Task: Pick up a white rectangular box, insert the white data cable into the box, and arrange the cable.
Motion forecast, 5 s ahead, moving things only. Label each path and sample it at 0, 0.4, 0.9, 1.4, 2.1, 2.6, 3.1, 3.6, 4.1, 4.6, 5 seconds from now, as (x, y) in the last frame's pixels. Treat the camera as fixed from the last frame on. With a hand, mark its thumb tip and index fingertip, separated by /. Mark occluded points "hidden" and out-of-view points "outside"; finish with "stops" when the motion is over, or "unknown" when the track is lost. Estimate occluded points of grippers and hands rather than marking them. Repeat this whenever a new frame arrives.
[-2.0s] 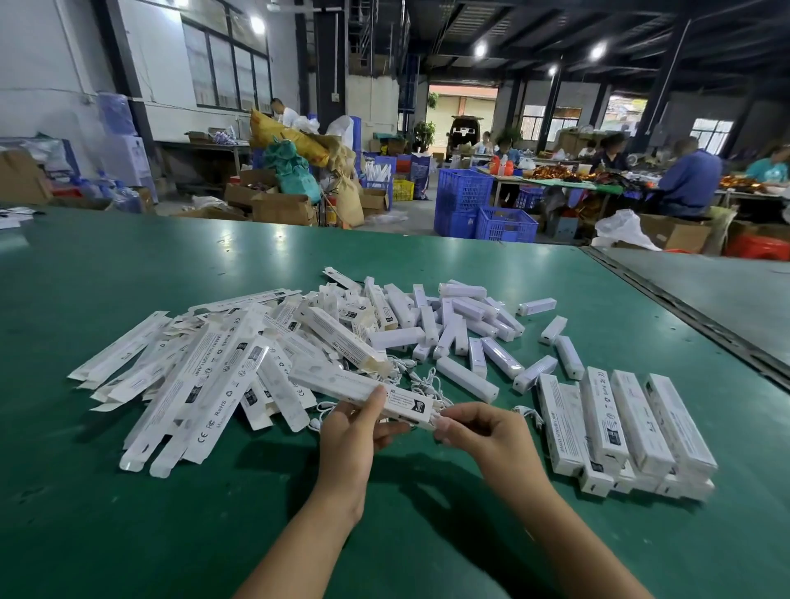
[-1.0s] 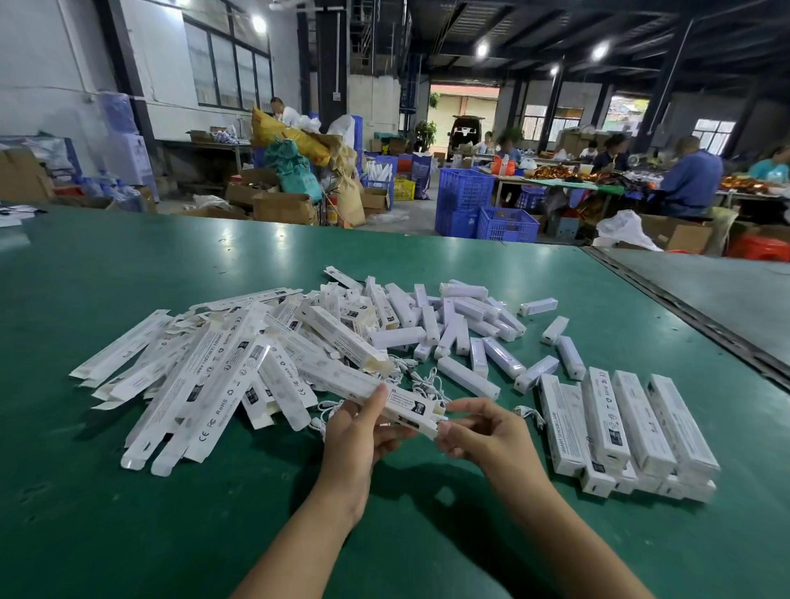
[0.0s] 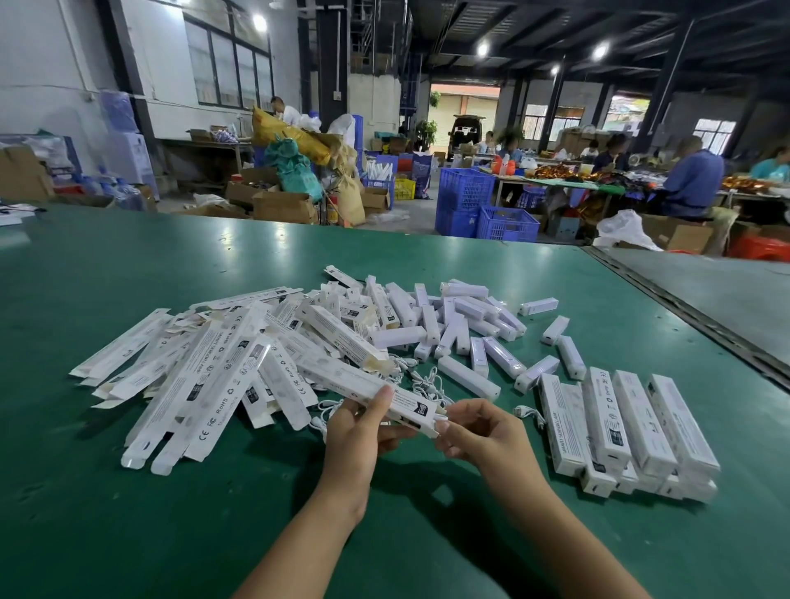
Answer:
white rectangular printed box: (369, 392) (369, 391) (373, 392) (372, 391) (372, 392) (378, 388) (381, 386) (408, 373) stops
left hand: (389, 390)/(393, 392) (388, 390)/(391, 393) (392, 391)/(399, 396) (391, 389)/(398, 396) (389, 390)/(397, 393) (408, 396)/(410, 389) (404, 399)/(367, 363) (448, 429)/(419, 365) (418, 401)/(422, 369) (419, 410)/(436, 382) (423, 409)/(433, 382)
right hand: (437, 427)/(444, 418) (439, 419)/(439, 416) (439, 425)/(441, 422) (436, 427)/(440, 425) (430, 431)/(437, 427) (446, 427)/(449, 400) (438, 432)/(443, 418) (439, 430)/(457, 429) (431, 433)/(425, 422) (435, 422)/(434, 402) (437, 423)/(437, 415)

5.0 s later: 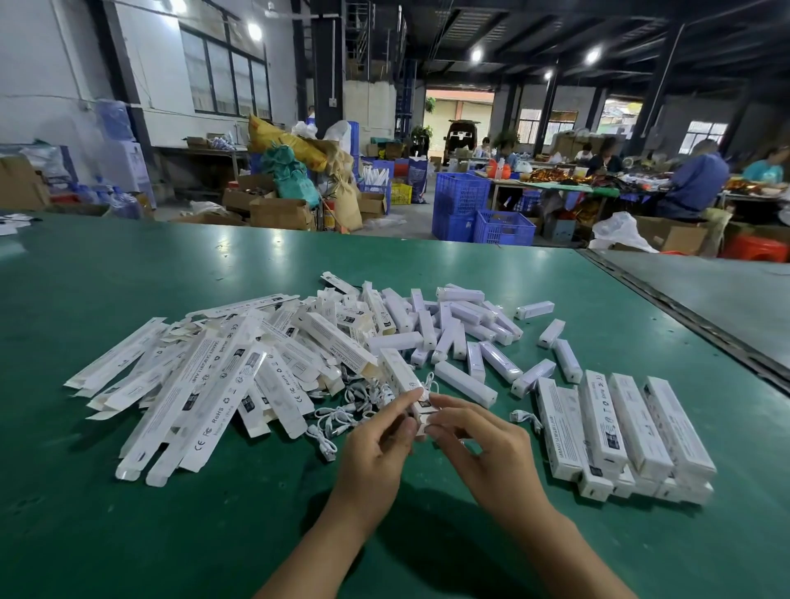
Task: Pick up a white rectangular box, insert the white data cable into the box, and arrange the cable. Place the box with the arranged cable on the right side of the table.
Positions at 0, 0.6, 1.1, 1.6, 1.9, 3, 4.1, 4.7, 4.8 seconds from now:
white rectangular printed box: (405, 384) (407, 370) (539, 369) (555, 396) (565, 403) (591, 422) stops
white rectangular printed box: (279, 395) (279, 395) (279, 395) (279, 395) (279, 395) (283, 388) (404, 350) (450, 357) (447, 358)
left hand: (418, 416)/(428, 388) (426, 421)/(444, 399) (416, 415)/(411, 390) (418, 421)/(419, 406) (418, 424)/(420, 409) (350, 417)/(330, 417) (371, 408)/(377, 401) (424, 442)/(433, 431) (423, 442)/(430, 432)
right hand: (433, 430)/(433, 421) (429, 427)/(433, 417) (538, 402)/(544, 391) (482, 410)/(498, 383) (492, 426)/(517, 421) (446, 459)/(439, 438) (424, 429)/(413, 418) (428, 424)/(407, 398) (425, 427)/(408, 401)

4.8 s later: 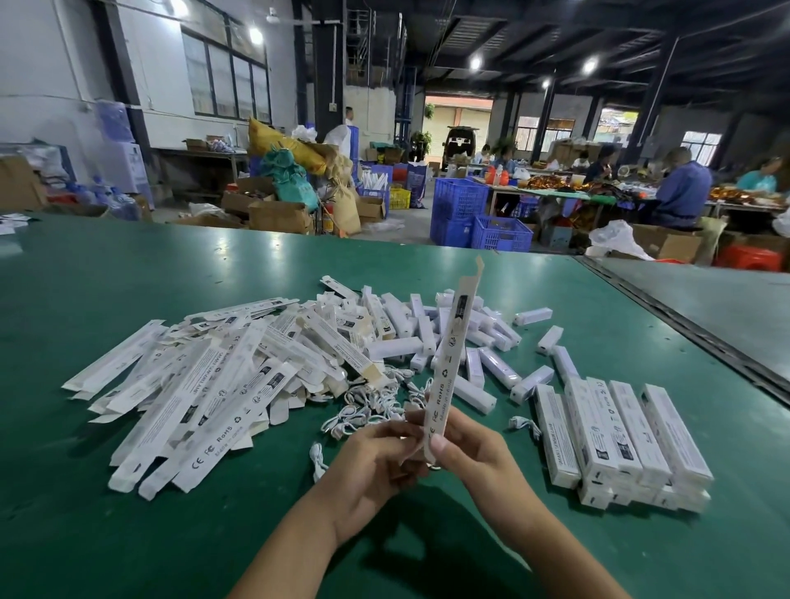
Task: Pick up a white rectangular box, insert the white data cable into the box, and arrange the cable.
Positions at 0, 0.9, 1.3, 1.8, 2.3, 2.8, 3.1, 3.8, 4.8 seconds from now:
white rectangular printed box: (449, 364) (373, 444) (430, 384) (401, 398) (403, 400) (402, 400) (403, 398) (399, 394) (427, 410)
left hand: (424, 448)/(431, 438) (351, 399)/(365, 395) (410, 420)/(383, 366) (442, 447)/(417, 395) (436, 443)/(428, 406) (425, 432)/(417, 411) (416, 426)/(427, 417) (414, 428)/(428, 414) (370, 404)/(389, 391)
right hand: (426, 433)/(409, 407) (400, 485)/(398, 485) (433, 425)/(430, 407) (453, 430)/(429, 423) (429, 441)/(431, 435) (423, 465)/(423, 445) (424, 448)/(424, 432) (428, 448)/(425, 439) (448, 432)/(446, 397)

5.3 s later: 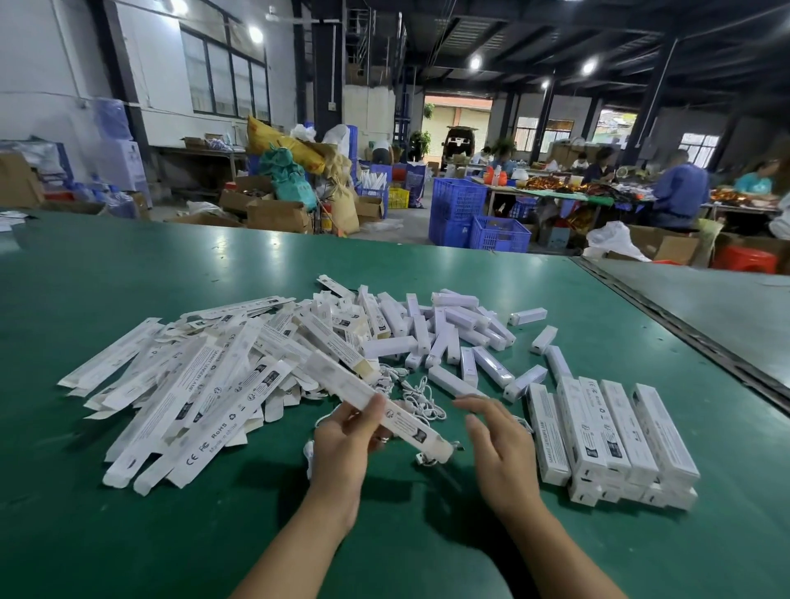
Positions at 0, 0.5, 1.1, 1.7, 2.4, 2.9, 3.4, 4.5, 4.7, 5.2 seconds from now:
white rectangular printed box: (377, 405) (366, 413) (337, 412) (321, 408) (326, 406) (358, 413) (363, 413) (339, 413) (345, 415) (347, 415)
small white light bar: (456, 385) (452, 392) (464, 400) (437, 424) (437, 426) (448, 439) hidden hidden hidden hidden
left hand: (383, 401)/(390, 408) (363, 400)/(359, 405) (348, 404)/(334, 403) (333, 398)/(318, 405) (345, 401)/(341, 397) (374, 410)/(372, 407) (382, 410)/(380, 404) (349, 401)/(347, 404) (353, 404)/(351, 405) (356, 405)/(353, 405)
right hand: (466, 417)/(450, 405) (450, 405)/(457, 398) (482, 408)/(487, 390) (455, 453)/(455, 422) (448, 460)/(451, 432) (452, 455)/(448, 428) (440, 441)/(441, 404) (413, 470)/(421, 451) (427, 473)/(427, 460) (423, 469)/(441, 463)

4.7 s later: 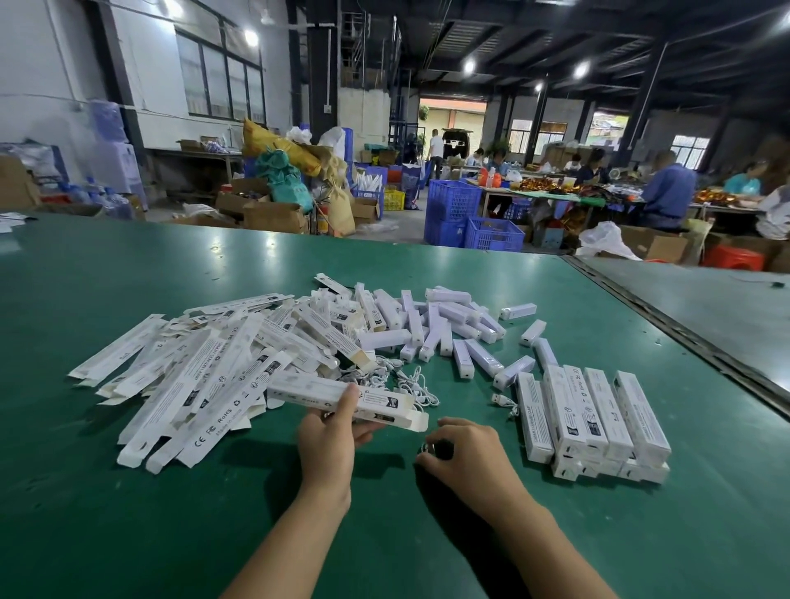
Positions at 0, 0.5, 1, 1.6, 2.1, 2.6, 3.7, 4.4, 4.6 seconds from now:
white rectangular printed box: (344, 399) (346, 399) (347, 400) (341, 399) (352, 399) stops
coiled white data cable: (427, 448) (430, 446) (449, 450) (438, 420) (425, 413) (430, 413) (437, 421) (432, 415) (429, 418)
left hand: (351, 389)/(349, 390) (354, 389)/(352, 390) (355, 389)/(352, 389) (347, 388)/(344, 393) (366, 390)/(360, 388) (364, 391)/(365, 389) (376, 391)/(378, 390) (370, 390)/(372, 388) (369, 391)/(371, 389)
right hand: (421, 452)/(421, 442) (417, 449)/(434, 445) (429, 461)/(438, 423) (436, 428)/(440, 417) (424, 421)/(425, 414) (432, 411)/(440, 399) (439, 428)/(434, 418) (438, 414)/(434, 404) (431, 422)/(429, 411)

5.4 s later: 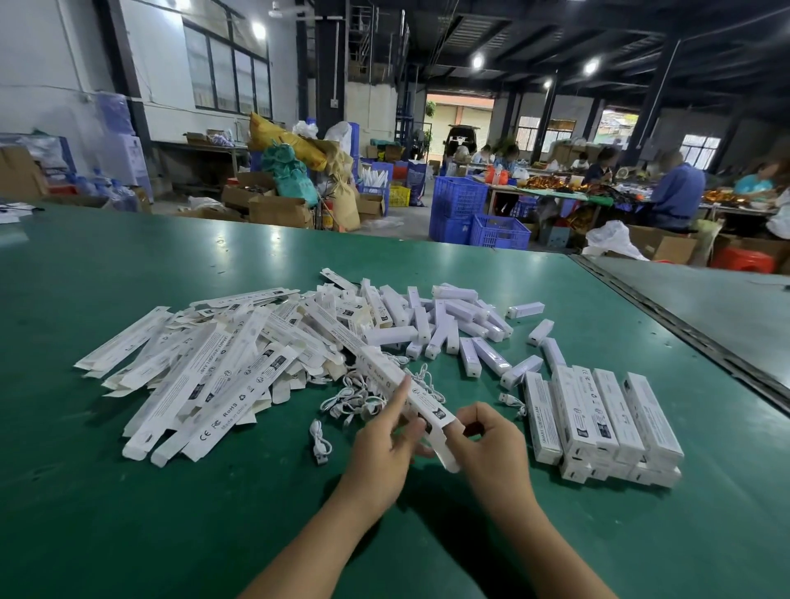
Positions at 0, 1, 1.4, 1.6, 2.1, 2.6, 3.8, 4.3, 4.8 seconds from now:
left hand: (428, 417)/(405, 367) (425, 416)/(415, 391) (420, 408)/(415, 393) (418, 414)/(415, 395) (425, 410)/(425, 408) (423, 405)/(420, 402) (412, 410)/(425, 413) (416, 415)/(429, 415) (416, 416)/(431, 415)
right hand: (447, 429)/(452, 437) (422, 440)/(423, 425) (420, 445)/(414, 419) (417, 463)/(412, 420) (418, 439)/(425, 431) (412, 450)/(418, 427) (422, 436)/(428, 426) (420, 440)/(424, 435) (423, 438)/(426, 434)

